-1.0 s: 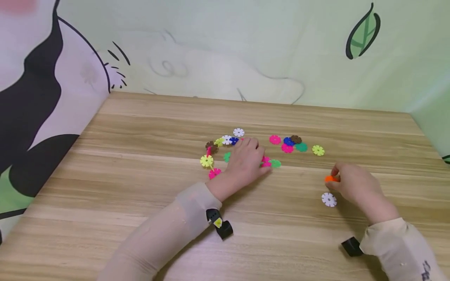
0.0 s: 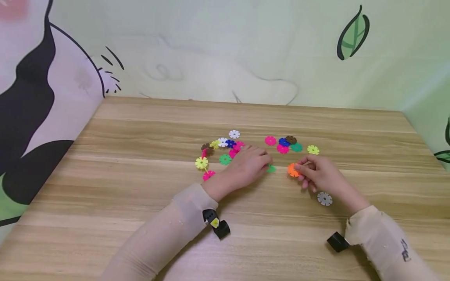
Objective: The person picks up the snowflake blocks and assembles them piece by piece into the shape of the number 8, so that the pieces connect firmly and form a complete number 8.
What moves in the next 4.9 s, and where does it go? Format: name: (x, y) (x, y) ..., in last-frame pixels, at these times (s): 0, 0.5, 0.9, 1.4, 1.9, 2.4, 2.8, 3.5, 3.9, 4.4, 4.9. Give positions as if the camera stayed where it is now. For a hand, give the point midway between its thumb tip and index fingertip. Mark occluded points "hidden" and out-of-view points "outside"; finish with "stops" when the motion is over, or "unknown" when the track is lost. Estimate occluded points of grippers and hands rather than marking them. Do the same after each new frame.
multicolored snowflake block ring assembly: (230, 163) (229, 163) (229, 163) (229, 163) (228, 166) (232, 184) (231, 186) (236, 197) (241, 201) stops
orange snowflake block: (295, 170) (280, 174) (280, 176) (278, 175) (276, 168) (265, 151) (257, 148) (248, 152) (257, 157) (259, 158) (261, 156)
white snowflake block: (325, 198) (325, 198) (325, 198) (325, 198) (325, 198) (325, 198) (324, 198) (318, 184) (284, 157) (273, 154) (271, 155)
light green snowflake block: (225, 159) (225, 159) (225, 159) (225, 159) (225, 159) (216, 174) (213, 181) (218, 200) (221, 204) stops
left hand: (265, 164) (264, 165) (264, 166) (264, 167) (262, 161) (253, 154) (248, 146) (245, 153) (253, 157) (255, 154) (255, 160)
right hand: (287, 167) (275, 170) (273, 170) (271, 169) (280, 162) (304, 183) (311, 192) (305, 179) (278, 156) (266, 155) (264, 156)

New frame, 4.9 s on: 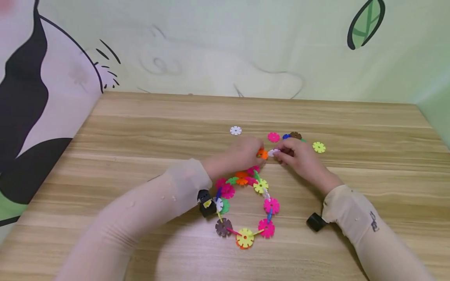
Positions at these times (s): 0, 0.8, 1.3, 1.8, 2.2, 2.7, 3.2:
multicolored snowflake block ring assembly: (245, 202) (243, 208) (242, 209) (250, 217) (249, 220) (249, 220) (252, 213)
orange snowflake block: (263, 155) (262, 159) (259, 161) (258, 167) (257, 170) (256, 170) (255, 165)
white snowflake block: (274, 153) (270, 157) (269, 158) (266, 160) (264, 162) (264, 163) (263, 157)
blue snowflake block: (286, 137) (286, 137) (286, 137) (287, 143) (287, 144) (279, 158) (271, 156)
light green snowflake block: (224, 206) (223, 211) (222, 213) (231, 223) stops
right hand: (267, 154) (265, 156) (285, 144) (280, 145) (280, 144) (274, 151) (264, 150)

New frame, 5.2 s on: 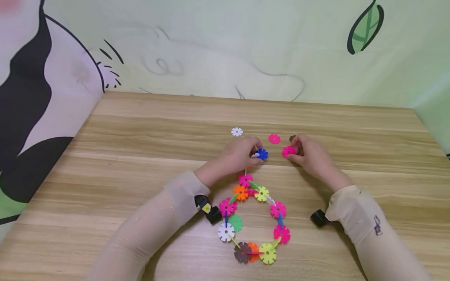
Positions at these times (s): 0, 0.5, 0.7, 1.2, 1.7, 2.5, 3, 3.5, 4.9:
orange snowflake block: hidden hidden hidden (252, 170) (251, 170) (244, 170) (238, 171) stops
blue snowflake block: (262, 155) (262, 155) (263, 156) (263, 158) (261, 155) (254, 153) (250, 154) stops
pink snowflake block: (289, 151) (279, 155) (275, 156) (273, 159) (272, 156) (264, 155) (261, 158) stops
yellow snowflake block: (320, 149) (320, 149) (320, 149) (320, 149) (320, 149) (317, 149) (319, 147) (309, 143) (273, 161)
right hand: (282, 151) (275, 154) (272, 156) (268, 158) (268, 155) (305, 148) (308, 146) (300, 139) (268, 160)

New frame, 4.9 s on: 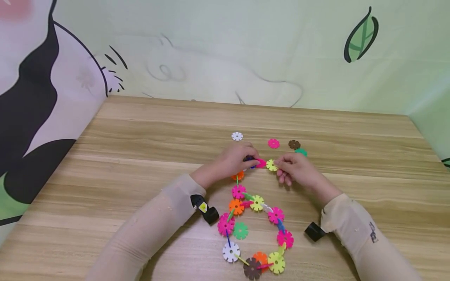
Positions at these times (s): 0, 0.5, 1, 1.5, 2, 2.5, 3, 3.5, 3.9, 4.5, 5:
multicolored snowflake block ring assembly: (255, 223) (254, 224) (254, 223) (254, 220) (254, 218) (254, 217) (254, 218) (254, 218) (254, 218) (251, 219) (249, 215)
orange snowflake block: (238, 176) (239, 177) (240, 176) (235, 173) (233, 173) (232, 177) hidden hidden hidden (229, 178) (226, 174)
pink snowflake block: (261, 164) (261, 164) (261, 158) (253, 157) (249, 156) (251, 158) (251, 159) (250, 159) (250, 159) (250, 158) (244, 153)
yellow snowflake block: (272, 165) (270, 165) (268, 161) (262, 156) (259, 156) (260, 159) (260, 161) (259, 159) (259, 161) (259, 160) (253, 153)
teal snowflake block: (302, 152) (302, 152) (302, 152) (302, 152) (301, 152) (300, 153) (289, 153) (269, 164) (267, 164) (266, 162) (262, 156)
right hand: (268, 164) (267, 163) (265, 160) (274, 153) (293, 151) (292, 152) (284, 154) (265, 166) (265, 167) (260, 164) (264, 161)

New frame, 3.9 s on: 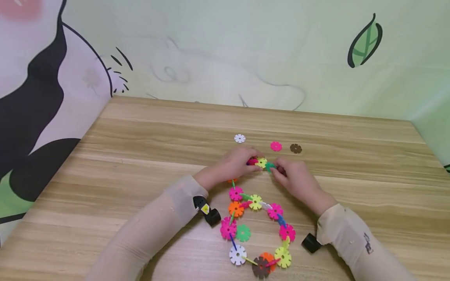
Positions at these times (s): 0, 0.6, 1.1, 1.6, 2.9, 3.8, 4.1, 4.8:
multicolored snowflake block ring assembly: (255, 221) (253, 221) (251, 217) (247, 211) (249, 212) (249, 216) (249, 216) (246, 207)
orange snowflake block: hidden (231, 180) (228, 176) (223, 173) (222, 176) (222, 179) (223, 178) (219, 171)
pink snowflake block: (252, 162) (252, 161) (247, 156) (242, 154) hidden hidden hidden hidden
yellow snowflake block: (262, 163) (261, 162) (255, 156) (250, 155) (249, 157) hidden hidden (243, 148)
teal snowflake block: (270, 166) (268, 164) (265, 159) (257, 160) (257, 163) (258, 164) (259, 162) (253, 153)
light green snowflake block: (243, 233) (243, 233) (243, 233) (243, 233) (269, 175) (267, 167) (266, 166) (260, 154)
left hand: (258, 162) (258, 162) (253, 157) (247, 156) (252, 161) (253, 160) (253, 159) (248, 150)
right hand: (267, 169) (263, 166) (266, 163) (238, 216) (263, 170) (261, 162) (259, 161) (248, 176)

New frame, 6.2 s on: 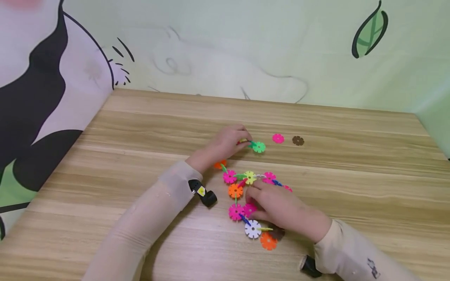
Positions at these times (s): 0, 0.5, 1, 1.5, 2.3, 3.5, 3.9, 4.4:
multicolored snowflake block ring assembly: (247, 193) (252, 194) (255, 194) (255, 195) (258, 198) (254, 193) stops
orange snowflake block: (220, 165) (221, 165) (221, 168) (222, 170) (223, 174) (218, 169) stops
teal snowflake block: (252, 145) (252, 146) hidden hidden hidden hidden (243, 143) hidden
light green snowflake block: (259, 148) (258, 150) (258, 151) (259, 151) (258, 150) (252, 144) (250, 145) (247, 147)
pink snowflake block: (250, 210) (256, 195) (271, 156) (267, 157) (265, 154) (260, 149) (259, 151) (255, 151)
left hand: (247, 143) (248, 144) (256, 150) (256, 150) (254, 152) (248, 139) (247, 143) (250, 149)
right hand: (245, 206) (249, 190) (266, 157) (262, 157) (260, 157) (261, 150) (267, 155) (264, 228)

